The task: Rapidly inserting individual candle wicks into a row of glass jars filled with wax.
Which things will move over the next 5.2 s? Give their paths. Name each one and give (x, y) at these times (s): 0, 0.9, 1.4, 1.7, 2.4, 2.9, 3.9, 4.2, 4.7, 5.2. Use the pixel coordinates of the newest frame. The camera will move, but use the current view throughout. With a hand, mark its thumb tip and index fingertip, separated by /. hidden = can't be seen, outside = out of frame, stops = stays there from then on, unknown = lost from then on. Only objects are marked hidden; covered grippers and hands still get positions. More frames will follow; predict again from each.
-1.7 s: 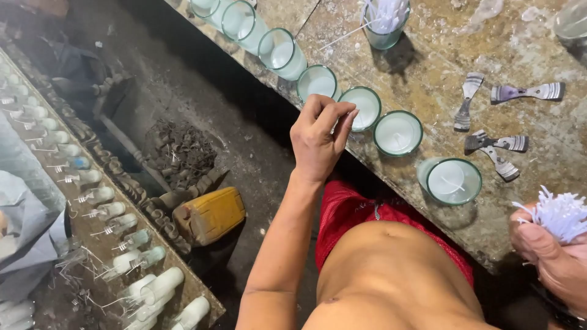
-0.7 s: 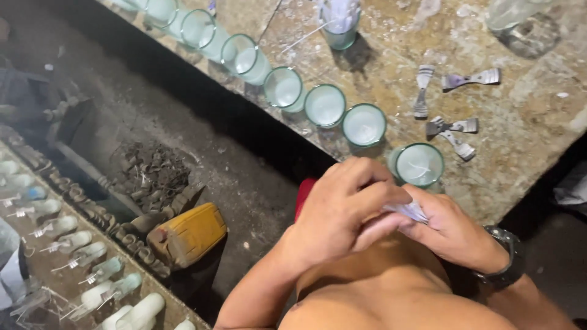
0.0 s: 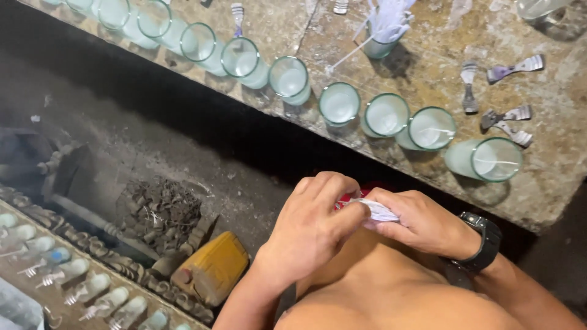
bundle of white wicks: (376, 211) (366, 136) (385, 122) (420, 110) (399, 143) (395, 147) (469, 124) (471, 119) (459, 114) (447, 99)
white candle wick: hidden (327, 154) (351, 122) (332, 100) (359, 137) (350, 131) (341, 100) stops
white candle wick: hidden hidden hidden hidden hidden hidden hidden hidden (419, 129) (407, 114)
left hand: (356, 211)/(354, 214) (308, 167)/(306, 169) (354, 120)/(349, 120) (320, 96)/(318, 101) (350, 111)/(344, 120) (342, 110)/(336, 124) (339, 97)/(338, 91) (341, 95)/(341, 91) (344, 103)/(338, 87) (394, 127)/(386, 121)
right hand: (370, 227)/(364, 214) (338, 142)/(334, 141) (359, 134)/(360, 141) (395, 117)/(385, 127) (379, 160)/(378, 157) (376, 157)/(383, 158) (436, 137)/(427, 132) (438, 130)/(434, 136) (430, 125)/(422, 127) (418, 112)/(410, 117)

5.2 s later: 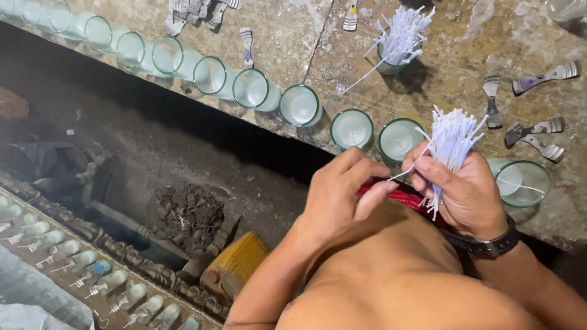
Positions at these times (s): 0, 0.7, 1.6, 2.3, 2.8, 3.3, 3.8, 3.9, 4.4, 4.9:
bundle of white wicks: (449, 148) (419, 146) (413, 128) (445, 111) (415, 119) (403, 137) (417, 134) (412, 135) (360, 127) (361, 101)
white candle wick: (406, 171) (395, 175) (346, 168) (283, 116) (293, 114) stops
white candle wick: hidden hidden hidden hidden hidden hidden (368, 141) (371, 148) (322, 139) (210, 98)
left hand: (393, 184)/(386, 175) (386, 179)/(387, 164) (328, 196)/(329, 184) (284, 111)/(280, 113) (294, 113)/(287, 116) (321, 126)/(316, 120) (343, 137)/(340, 131) (355, 145)/(353, 130) (305, 134)/(312, 127) (205, 93)/(209, 96)
right hand: (420, 162)/(413, 163) (405, 153)/(394, 150) (400, 145)/(390, 132) (425, 127)/(415, 122) (409, 136)/(389, 126) (394, 149)/(378, 148) (400, 149)/(391, 154) (395, 149)/(388, 158) (339, 140)/(351, 161) (340, 119)/(335, 124)

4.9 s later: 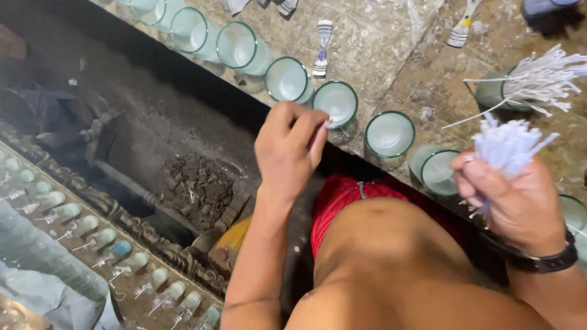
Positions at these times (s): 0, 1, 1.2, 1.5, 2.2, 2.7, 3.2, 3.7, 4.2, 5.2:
bundle of white wicks: (505, 151) (519, 157) (519, 157) (524, 160) (521, 167) (470, 165) (387, 179) (370, 146) (380, 148) (399, 113)
white candle wick: (327, 123) (341, 100) (333, 104) (338, 87) (336, 98) (340, 89) stops
white candle wick: hidden hidden hidden hidden hidden hidden hidden (286, 153) (301, 146) (257, 87)
left hand: (323, 116)/(322, 118) (333, 103)/(328, 103) (333, 109)/(322, 110) (333, 112)/(321, 108) (333, 107)/(328, 106) (339, 109)/(330, 104) (361, 183)/(372, 175) (215, 139)/(225, 143) (265, 146)/(269, 136) (265, 79)/(260, 77)
right hand: (468, 165)/(454, 166) (483, 167)/(470, 163) (484, 168)/(470, 165) (488, 170)/(474, 169) (488, 173)/(472, 171) (457, 182)/(437, 159) (376, 189)/(376, 182) (348, 162)/(342, 154) (351, 157)/(349, 157) (371, 127)/(367, 117)

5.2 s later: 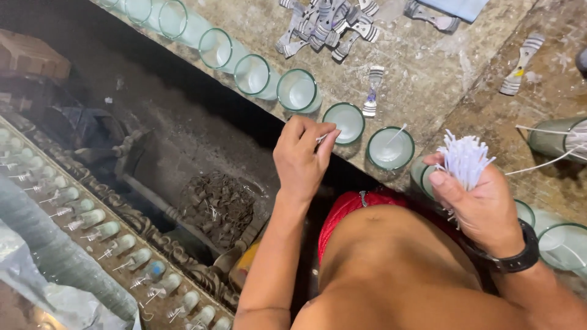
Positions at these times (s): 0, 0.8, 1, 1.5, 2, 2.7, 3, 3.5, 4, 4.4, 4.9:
bundle of white wicks: (464, 163) (442, 164) (437, 164) (440, 172) (435, 197) (466, 179) (386, 181) (314, 186) (297, 172) (299, 165) (405, 89)
white candle wick: (327, 136) (340, 125) stops
white candle wick: hidden hidden hidden hidden hidden (373, 222) (341, 205) (248, 187) (238, 167) (241, 142) (251, 84)
left hand: (336, 128)/(331, 126) (348, 123)/(340, 121) (347, 128)/(337, 118) (402, 165)/(397, 153) (416, 187)/(413, 188) (310, 182)/(318, 204) (291, 176)/(289, 190) (216, 170)/(214, 177) (214, 148)/(224, 157) (233, 136)/(237, 145) (253, 91)/(258, 93)
right hand: (435, 174)/(428, 163) (426, 183)/(420, 156) (423, 183)/(415, 157) (429, 190)/(414, 174) (428, 217)/(416, 206) (440, 195)/(435, 196) (366, 199)/(360, 192) (293, 198)/(305, 209) (280, 186)/(281, 187) (283, 171)/(296, 170) (371, 103)/(373, 104)

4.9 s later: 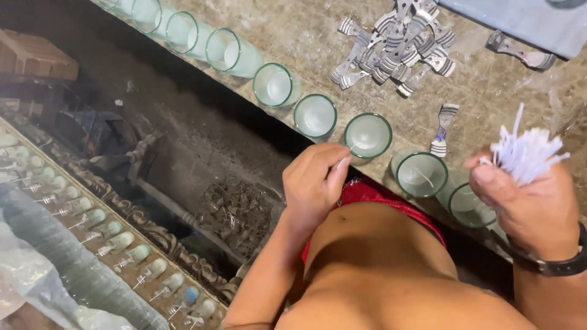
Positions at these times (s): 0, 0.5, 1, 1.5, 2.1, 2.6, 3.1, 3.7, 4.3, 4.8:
bundle of white wicks: (525, 156) (485, 148) (458, 151) (418, 172) (426, 153) (405, 152) (438, 131) (420, 142) (378, 163) (419, 139)
white candle wick: (350, 154) (365, 141) stops
white candle wick: hidden hidden hidden (392, 149) (354, 155) (342, 153) (292, 129) (310, 118) stops
left hand: (343, 154)/(348, 155) (359, 138)/(361, 141) (361, 144)/(360, 135) (382, 135)/(384, 134) (310, 137)/(317, 134) (317, 149)/(319, 143) (291, 128)/(292, 126) (307, 116)/(307, 117) (365, 163)/(361, 147) (252, 132)/(260, 139)
right hand: (478, 167)/(472, 162) (459, 159)/(446, 153) (438, 169)/(425, 151) (407, 190)/(408, 183) (394, 172)/(392, 168) (380, 168)/(380, 164) (410, 143)/(405, 140) (399, 157)/(393, 143) (367, 173)/(363, 154) (396, 154)/(383, 151)

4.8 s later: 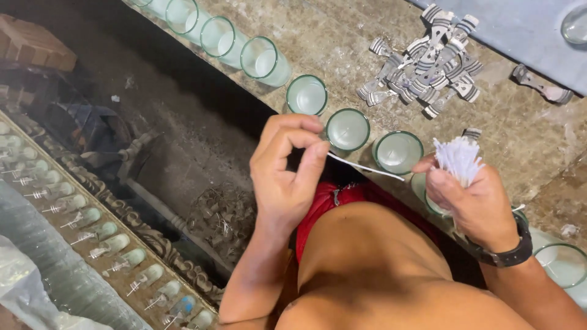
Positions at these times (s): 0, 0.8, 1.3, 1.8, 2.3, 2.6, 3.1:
bundle of white wicks: (458, 160) (420, 172) (440, 156) (438, 154) (439, 154) (413, 151) (396, 164)
white candle wick: (364, 168) (353, 168) (292, 106) (302, 98) (301, 95) (326, 140) (334, 154)
left hand: (322, 142)/(322, 149) (340, 161)/(340, 165) (292, 104)/(289, 102) (304, 97)/(299, 98) (303, 96)/(299, 97) (314, 129)/(310, 138) (311, 141)/(309, 147)
right hand: (435, 174)/(417, 169) (393, 185)/(402, 192) (411, 167)/(409, 168) (409, 165)/(407, 168) (411, 164)/(408, 168) (382, 168)/(379, 153) (367, 177)/(368, 174)

